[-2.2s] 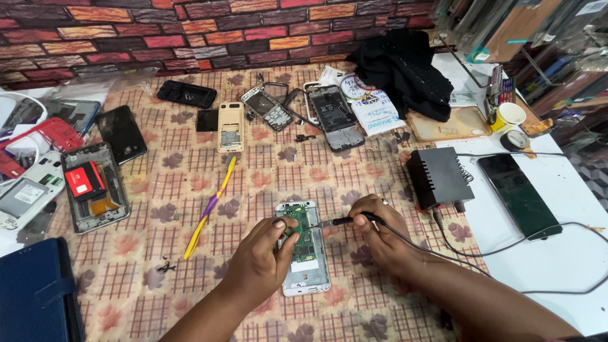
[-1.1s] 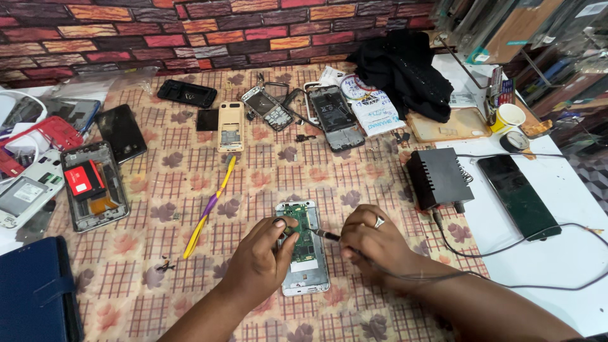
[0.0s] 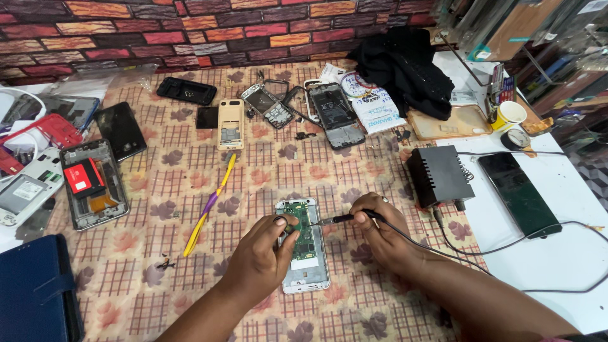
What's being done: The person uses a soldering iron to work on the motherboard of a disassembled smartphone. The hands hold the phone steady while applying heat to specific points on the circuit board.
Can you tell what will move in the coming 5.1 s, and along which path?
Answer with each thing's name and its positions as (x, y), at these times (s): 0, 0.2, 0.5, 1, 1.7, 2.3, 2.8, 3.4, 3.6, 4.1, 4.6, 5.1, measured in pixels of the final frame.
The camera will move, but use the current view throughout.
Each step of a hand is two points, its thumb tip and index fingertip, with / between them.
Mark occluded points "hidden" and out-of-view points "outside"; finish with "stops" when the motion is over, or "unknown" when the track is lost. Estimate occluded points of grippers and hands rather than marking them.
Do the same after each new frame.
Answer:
black corded soldering iron: (346, 218) (346, 218) (346, 218) (347, 220) (345, 221) (342, 230) (350, 213) (348, 217) (347, 218) (344, 225) stops
right hand: (358, 215)/(356, 212) (357, 216)/(355, 212) (357, 216)/(355, 212) (359, 219)/(356, 215) (357, 219)/(355, 216) (348, 231)/(349, 229) (363, 209)/(360, 206) (359, 213)/(357, 211) (358, 215)/(356, 211) (352, 226)/(352, 221) (359, 220)/(357, 216) (357, 221)/(355, 218)

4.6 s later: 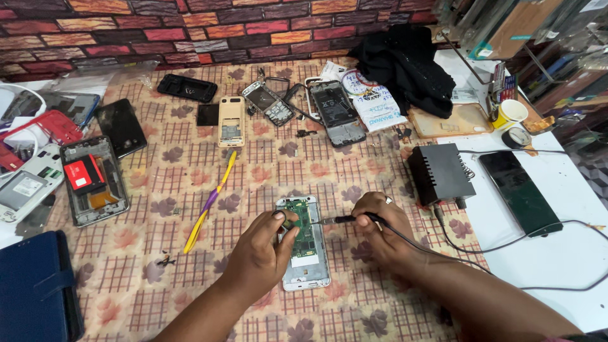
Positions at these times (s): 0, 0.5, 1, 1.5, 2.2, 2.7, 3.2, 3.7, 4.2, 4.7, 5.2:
black corded soldering iron: (348, 219) (346, 221) (345, 227) (348, 214) (351, 212) (346, 220) (344, 228) (352, 211) (351, 211) (350, 211) (355, 202)
right hand: (360, 218)/(358, 213) (358, 219)/(356, 216) (351, 226)/(350, 224) (359, 210)/(357, 208) (362, 207)/(359, 204) (356, 218)/(356, 214) (351, 225)/(353, 229) (364, 205)/(361, 203) (363, 205)/(358, 203) (362, 204)/(360, 202) (369, 191)/(363, 195)

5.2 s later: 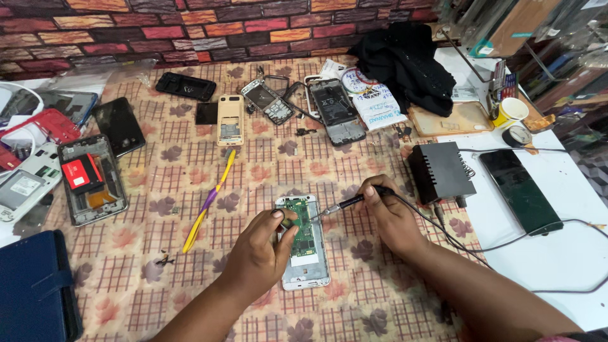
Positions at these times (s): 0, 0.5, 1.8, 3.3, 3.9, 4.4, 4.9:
black corded soldering iron: (354, 200) (352, 202) (345, 215) stops
right hand: (368, 190)/(362, 194) (367, 192)/(360, 196) (356, 214)/(356, 209) stops

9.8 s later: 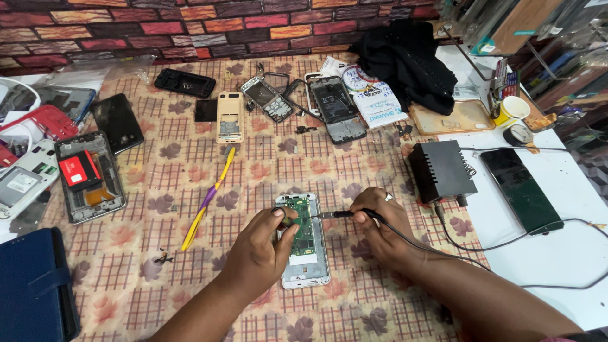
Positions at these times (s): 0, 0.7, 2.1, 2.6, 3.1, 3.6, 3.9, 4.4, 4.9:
black corded soldering iron: (346, 214) (343, 221) (347, 208) (340, 194) (353, 201) (351, 211) (350, 213) stops
right hand: (357, 213)/(355, 209) (350, 224)/(351, 220) (359, 204)/(360, 200) (346, 189)/(346, 185) (366, 194)/(361, 193) (364, 206)/(362, 203) (363, 208)/(360, 204) (362, 209)/(360, 204) (361, 214)/(359, 211)

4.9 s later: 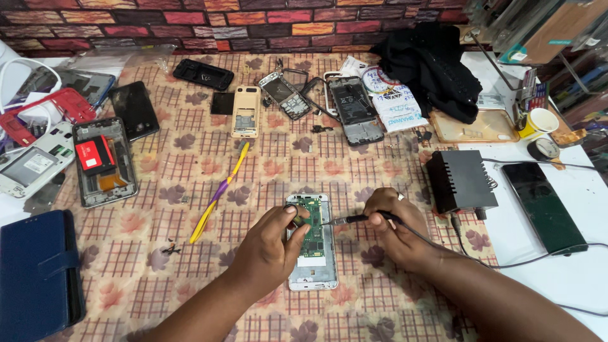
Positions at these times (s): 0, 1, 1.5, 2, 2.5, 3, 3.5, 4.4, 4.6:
black corded soldering iron: (360, 219) (360, 220) (359, 221) (355, 233) (361, 220) (358, 222) (356, 227) (354, 233) (358, 217)
right hand: (373, 217)/(371, 214) (374, 218)/(371, 215) (371, 218)/(369, 216) (360, 237)/(363, 235) (374, 219)/(373, 219) (369, 222)/(369, 218) (361, 230)/(363, 224) (360, 242)/(360, 238) (369, 215)/(368, 211)

